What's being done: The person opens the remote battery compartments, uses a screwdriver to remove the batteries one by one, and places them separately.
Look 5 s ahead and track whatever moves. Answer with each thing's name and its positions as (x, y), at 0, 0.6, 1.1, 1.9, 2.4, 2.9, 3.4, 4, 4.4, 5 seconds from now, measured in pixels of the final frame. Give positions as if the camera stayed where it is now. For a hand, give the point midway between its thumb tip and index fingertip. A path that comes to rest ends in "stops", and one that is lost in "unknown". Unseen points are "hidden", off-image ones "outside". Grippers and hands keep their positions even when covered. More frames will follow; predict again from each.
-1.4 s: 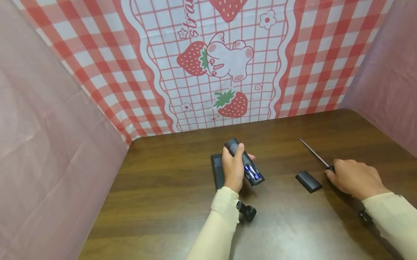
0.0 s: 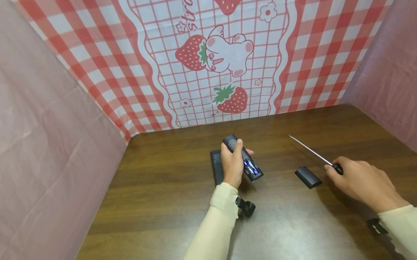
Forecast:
black remote with open battery compartment: (243, 157) (241, 155) (239, 155) (235, 154) stops
black-handled screwdriver: (319, 157) (306, 162) (299, 166) (293, 177) (294, 180) stops
blue and silver battery: (253, 167) (252, 164) (251, 164) (248, 162) stops
left hand: (242, 140) (238, 138) (235, 138) (231, 138) (229, 138) (232, 138) (232, 137) (228, 138) (230, 138) (232, 138)
right hand: (332, 165) (320, 172) (315, 177) (311, 186) (310, 188) (312, 188) (310, 187) (306, 190) stops

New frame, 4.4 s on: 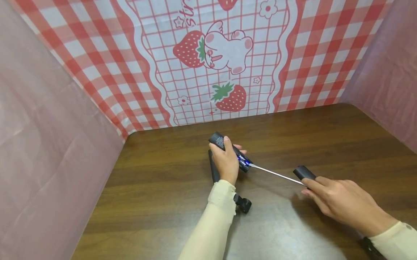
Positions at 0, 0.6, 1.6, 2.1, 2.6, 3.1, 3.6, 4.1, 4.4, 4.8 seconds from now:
black-handled screwdriver: (291, 180) (293, 180) (292, 180) (294, 177) (296, 176) (296, 176) (297, 179) (296, 177) (293, 173) (288, 170)
blue and silver battery: (245, 160) (246, 161) (243, 159) (244, 158) (242, 156) (277, 185) (301, 201) (329, 222) stops
right hand: (307, 189) (308, 190) (306, 189) (307, 187) (306, 185) (307, 187) (309, 189) (306, 187) (302, 183) (298, 179)

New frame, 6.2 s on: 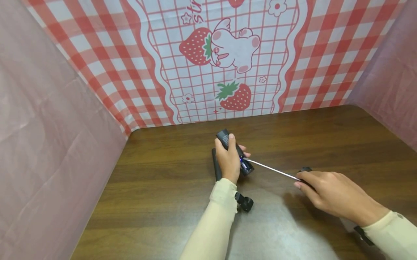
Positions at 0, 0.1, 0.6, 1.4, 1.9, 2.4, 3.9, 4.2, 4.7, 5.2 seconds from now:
black remote with open battery compartment: (235, 152) (236, 152) (241, 154) (245, 155) (245, 156) (244, 155) (251, 160) (252, 160) (251, 160) (247, 158)
black-handled screwdriver: (287, 175) (287, 175) (288, 174) (290, 171) (289, 167) (289, 165) (291, 157) stops
blue and silver battery: (244, 165) (244, 165) (246, 167) (246, 170) stops
left hand: (235, 135) (235, 135) (240, 137) (249, 137) (249, 136) (247, 136) (257, 141) (258, 141) (258, 140) (252, 138)
right hand: (297, 181) (297, 181) (298, 181) (309, 178) (310, 172) (308, 169) (306, 162) (305, 160) stops

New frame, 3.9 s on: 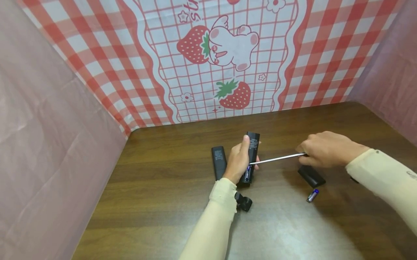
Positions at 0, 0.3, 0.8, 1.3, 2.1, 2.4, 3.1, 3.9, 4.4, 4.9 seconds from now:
black-handled screwdriver: (291, 156) (291, 155) (291, 155) (289, 156) (291, 160) (292, 159) (294, 158) (294, 167) stops
right hand: (306, 161) (305, 159) (305, 160) (303, 158) (310, 164) (309, 162) (310, 163) (312, 170) stops

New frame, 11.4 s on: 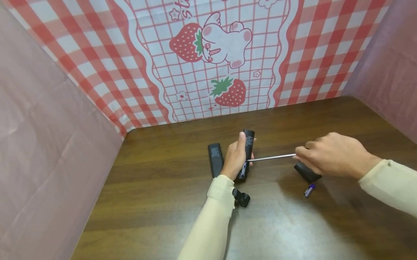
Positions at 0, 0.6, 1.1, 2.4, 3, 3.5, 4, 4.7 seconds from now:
black-handled screwdriver: (287, 155) (289, 156) (290, 157) (297, 163) (299, 169) (303, 169) (305, 173) (309, 175)
blue and silver battery: (244, 169) (243, 170) (244, 171) (256, 177) (291, 188) stops
right hand: (305, 158) (306, 158) (308, 159) (316, 167) (317, 174) (322, 174) (323, 178) (328, 182)

